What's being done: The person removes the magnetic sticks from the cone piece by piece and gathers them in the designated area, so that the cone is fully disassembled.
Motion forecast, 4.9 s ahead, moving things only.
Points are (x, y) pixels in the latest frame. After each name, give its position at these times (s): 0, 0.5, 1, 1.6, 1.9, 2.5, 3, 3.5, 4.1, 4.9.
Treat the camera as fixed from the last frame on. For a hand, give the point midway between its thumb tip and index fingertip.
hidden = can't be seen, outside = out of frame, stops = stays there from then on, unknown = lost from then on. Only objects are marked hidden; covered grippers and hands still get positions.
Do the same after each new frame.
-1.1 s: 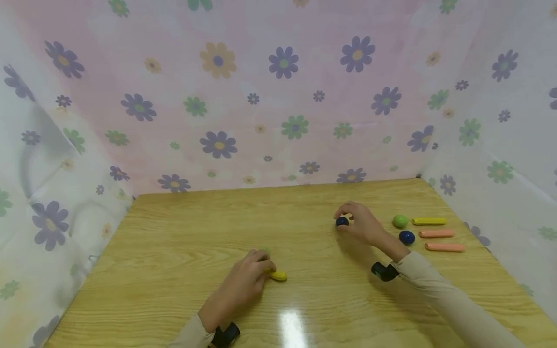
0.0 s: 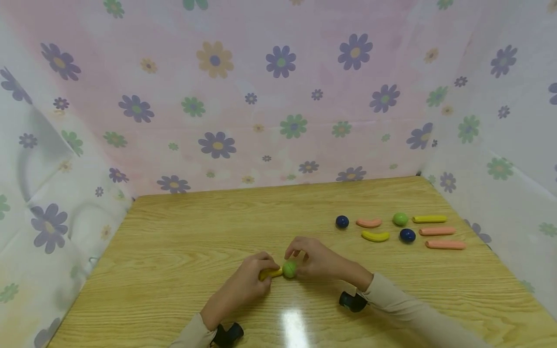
green magnetic ball: (290, 269) (292, 268) (292, 265) (298, 265) (300, 267) (322, 254) (338, 246) (351, 241) stops
yellow curved magnetic stick: (272, 273) (275, 273) (276, 270) (282, 270) (282, 272) (281, 271) (281, 272) (281, 273) (283, 275) (292, 273)
left hand: (280, 275) (283, 273) (281, 271) (286, 272) (286, 273) (285, 272) (285, 272) (285, 273) (288, 276) (296, 278)
right hand: (295, 267) (293, 272) (293, 270) (298, 270) (300, 270) (323, 258) (338, 250) (353, 243) (352, 242) (363, 240)

